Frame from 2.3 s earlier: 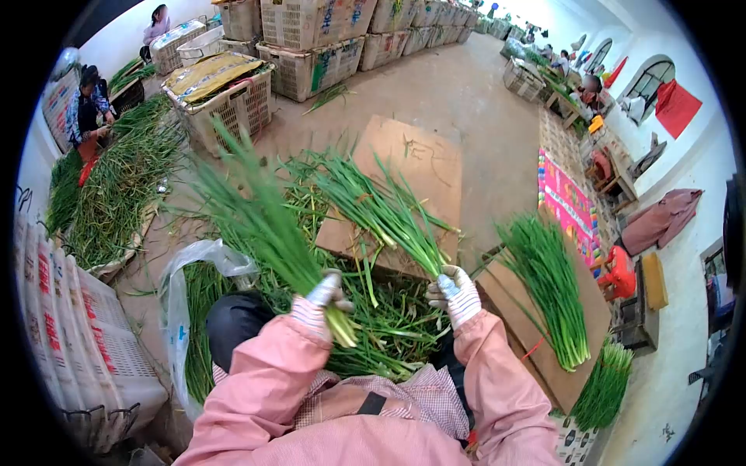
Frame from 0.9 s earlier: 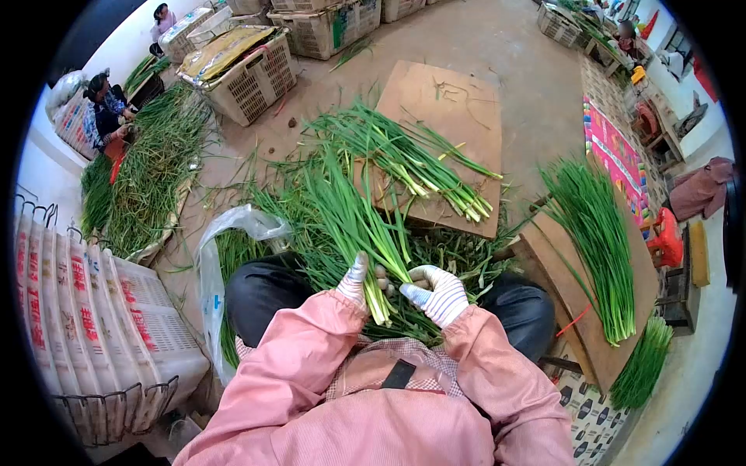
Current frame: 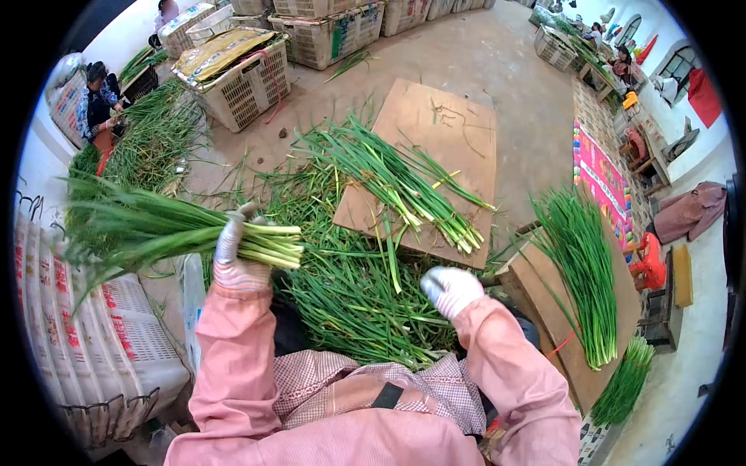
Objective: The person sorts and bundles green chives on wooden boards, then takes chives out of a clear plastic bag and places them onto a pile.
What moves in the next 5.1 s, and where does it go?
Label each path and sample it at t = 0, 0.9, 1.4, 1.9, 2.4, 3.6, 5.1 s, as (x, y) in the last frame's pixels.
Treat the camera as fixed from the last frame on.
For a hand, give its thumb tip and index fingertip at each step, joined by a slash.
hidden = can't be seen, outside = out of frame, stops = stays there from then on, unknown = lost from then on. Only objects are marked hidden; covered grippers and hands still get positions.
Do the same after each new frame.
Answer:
bunch of green chives: (181, 231) (289, 226) (280, 246) (349, 273) (358, 275) (312, 267) (345, 213)
few chive stalks: hidden (408, 196) (520, 136) (390, 264) (378, 270) hidden hidden
left hand: (230, 219)/(251, 212) (347, 247)/(344, 241) (331, 276)/(330, 259) (389, 303)/(390, 301) (389, 311)/(393, 306) (373, 305)/(376, 298) (392, 246)/(387, 237)
right hand: (421, 285)/(427, 278) (467, 239)/(475, 237) (626, 178)/(609, 195) (426, 329)/(429, 314) (394, 323)/(395, 315) (411, 318)/(411, 308) (474, 248)/(479, 240)

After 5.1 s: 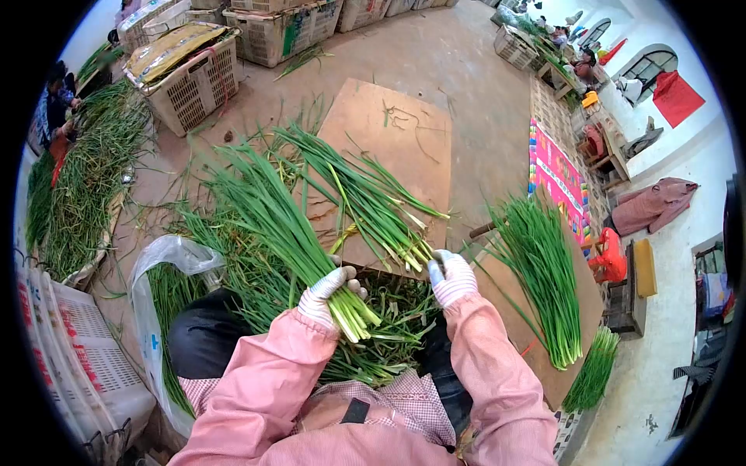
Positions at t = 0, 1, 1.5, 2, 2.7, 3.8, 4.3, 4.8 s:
bunch of green chives: (286, 239) (260, 246) (235, 244) (226, 240) (241, 248) (293, 312) (277, 301) (192, 293)
few chive stalks: (367, 204) (358, 194) (368, 154) (401, 119) outside (321, 258) (294, 260) hidden
left hand: (339, 273)/(334, 262) (316, 286)/(308, 271) (299, 290)/(292, 269) (286, 286)/(287, 270) (303, 294)/(299, 277) (325, 344)/(329, 338) (312, 335)/(314, 329) (212, 339)/(217, 322)
right hand: (429, 264)/(434, 255) (433, 247)/(439, 238) (496, 177)/(498, 164) (515, 91)/(522, 83) (564, 63)/(569, 55) (344, 307)/(344, 304) (354, 305)/(340, 306) (413, 339)/(417, 332)

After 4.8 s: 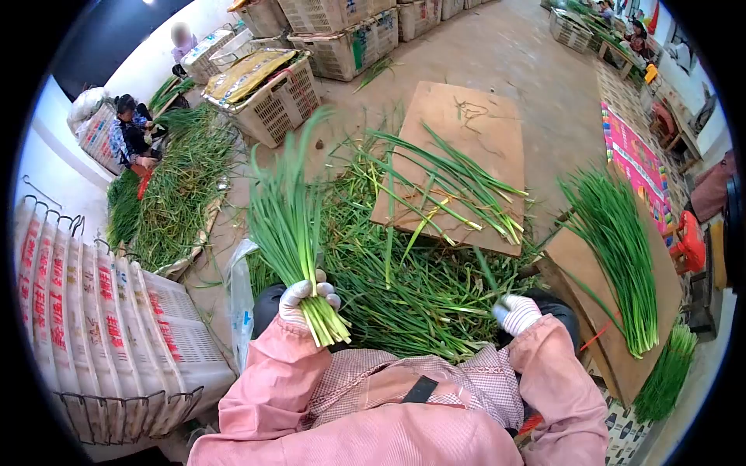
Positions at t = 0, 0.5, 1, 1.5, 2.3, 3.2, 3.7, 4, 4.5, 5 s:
bunch of green chives: (294, 245) (399, 248) (393, 251) (266, 201) (301, 213) (266, 215) (453, 149) (520, 103) (421, 166) (424, 195)
left hand: (306, 283)/(313, 271) (426, 288)/(434, 285) (421, 289)/(427, 285) (341, 225)/(334, 213) (354, 237)/(346, 226) (337, 246)/(326, 232) (464, 260)/(462, 233) (502, 187)/(501, 161) (455, 173)/(451, 157) (477, 212)/(463, 192)
right hand: (493, 310)/(498, 305) (429, 266)/(424, 267) (429, 315)/(437, 311) (510, 222)/(510, 220) (510, 210)/(515, 201) (416, 319)/(407, 294) (457, 230)/(453, 188) (494, 133)/(499, 115) (472, 132)/(480, 116) (561, 264)/(563, 232)

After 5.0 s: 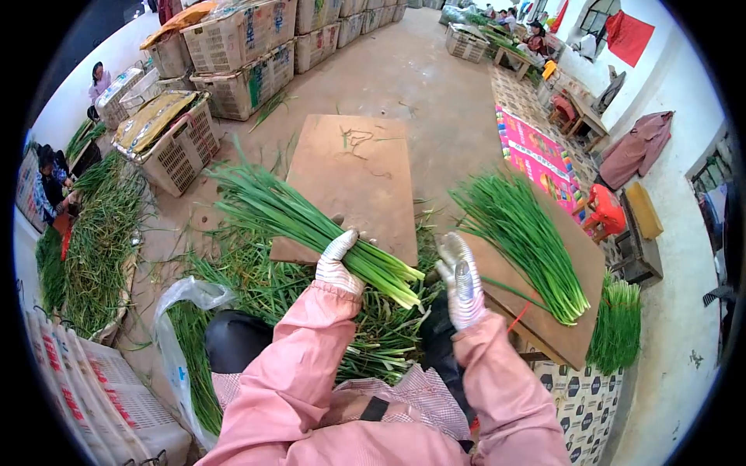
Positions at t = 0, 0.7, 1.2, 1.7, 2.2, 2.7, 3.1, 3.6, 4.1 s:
bunch of green chives: (312, 227) (466, 253) (548, 247) (540, 244) (527, 233) (519, 237) (519, 237) hidden hidden
clear plastic bag: (181, 344) (181, 344) (181, 344) (181, 344) (181, 344) (181, 344) (181, 344) (185, 376) (197, 373)
left hand: (357, 235)/(343, 219) (519, 274)/(515, 273) (578, 246)/(574, 239) (567, 273)/(580, 247) (557, 299)/(578, 272) (415, 374)/(425, 357) (234, 421)/(229, 412) (246, 414)/(233, 409) (208, 423)/(208, 421)
right hand: (447, 266)/(448, 236) (529, 360)/(533, 341) (583, 313)/(595, 285) (579, 306)/(585, 282) (569, 306)/(589, 271) (539, 275)/(558, 235) (251, 303)/(241, 293) (217, 390)/(215, 389) (238, 403)/(241, 403)

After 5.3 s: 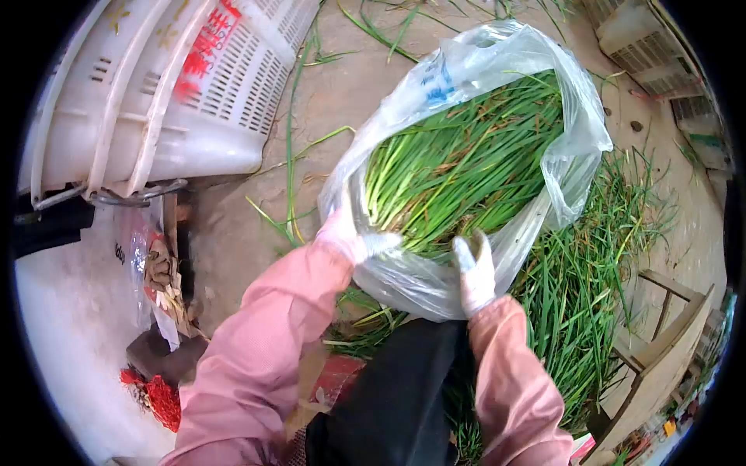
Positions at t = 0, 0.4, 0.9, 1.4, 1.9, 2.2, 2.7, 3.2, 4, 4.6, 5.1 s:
clear plastic bag: (466, 169) (469, 164) (470, 162) (474, 144) stops
large bunch of untrimmed chives: (460, 169) (460, 169) (460, 169) (461, 161) (470, 163) (479, 168) (494, 178) (476, 183) (515, 185) (517, 188) (501, 189)
left hand: (399, 241)/(351, 172) (386, 266)/(343, 224) (339, 226)/(325, 225) (396, 227)/(358, 166) (413, 221)/(382, 166) (455, 268)/(424, 204) (466, 289)/(466, 250) (413, 185)/(413, 193) (518, 283)/(497, 245) (507, 295)/(499, 244) (442, 208)/(447, 199)
right hand: (452, 242)/(467, 231) (373, 310)/(386, 276) (451, 258)/(444, 253) (411, 236)/(416, 229) (417, 234)/(420, 224) (476, 263)/(465, 240) (479, 258)/(476, 241) (500, 271)/(489, 232) (546, 265)/(516, 237) (553, 261)/(520, 239) (536, 261)/(511, 244)

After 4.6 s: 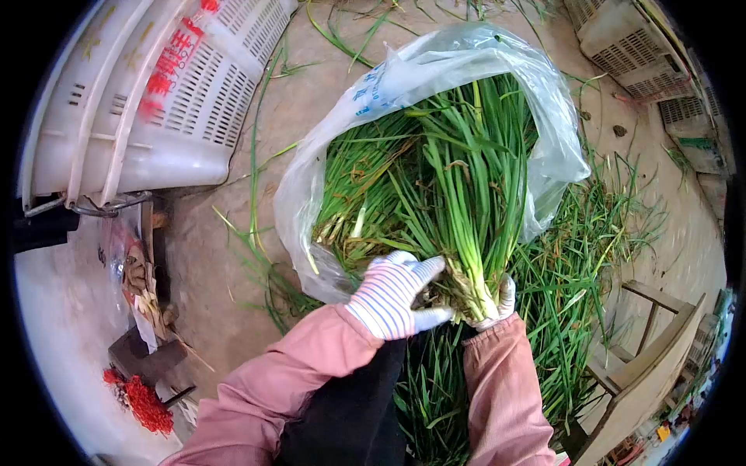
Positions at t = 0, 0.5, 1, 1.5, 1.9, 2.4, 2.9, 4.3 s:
large bunch of untrimmed chives: (472, 198) (453, 200) (447, 176) (435, 247) (660, 404) (648, 367) (645, 366) (659, 357)
left hand: (446, 314)/(438, 259) (374, 221)/(392, 212) (440, 224)/(456, 222) (446, 375)/(474, 351) unknown
right hand: (507, 277)/(473, 253) (489, 276)/(464, 258) (457, 263)/(470, 218) outside/(447, 381) unknown

